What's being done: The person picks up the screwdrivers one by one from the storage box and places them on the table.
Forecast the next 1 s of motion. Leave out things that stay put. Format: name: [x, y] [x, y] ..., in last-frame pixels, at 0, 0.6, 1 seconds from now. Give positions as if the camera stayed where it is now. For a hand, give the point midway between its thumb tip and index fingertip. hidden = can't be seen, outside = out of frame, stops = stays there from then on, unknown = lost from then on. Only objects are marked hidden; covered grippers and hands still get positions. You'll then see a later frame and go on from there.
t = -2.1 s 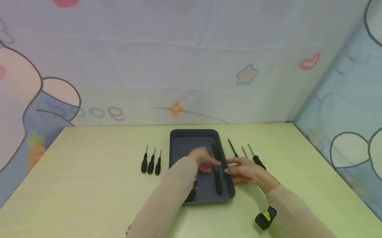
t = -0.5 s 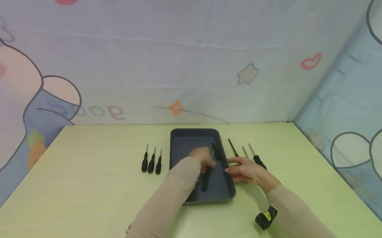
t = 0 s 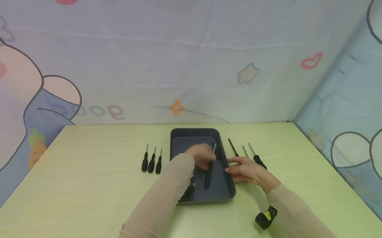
long black-handled screwdriver: [210, 170] [212, 156] hidden
left hand: [211, 156] [212, 145] unknown

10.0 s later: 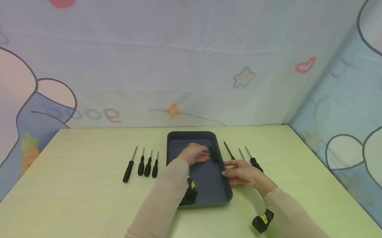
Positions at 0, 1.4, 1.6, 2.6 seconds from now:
left hand: [203, 147] [214, 155] [214, 155] unknown

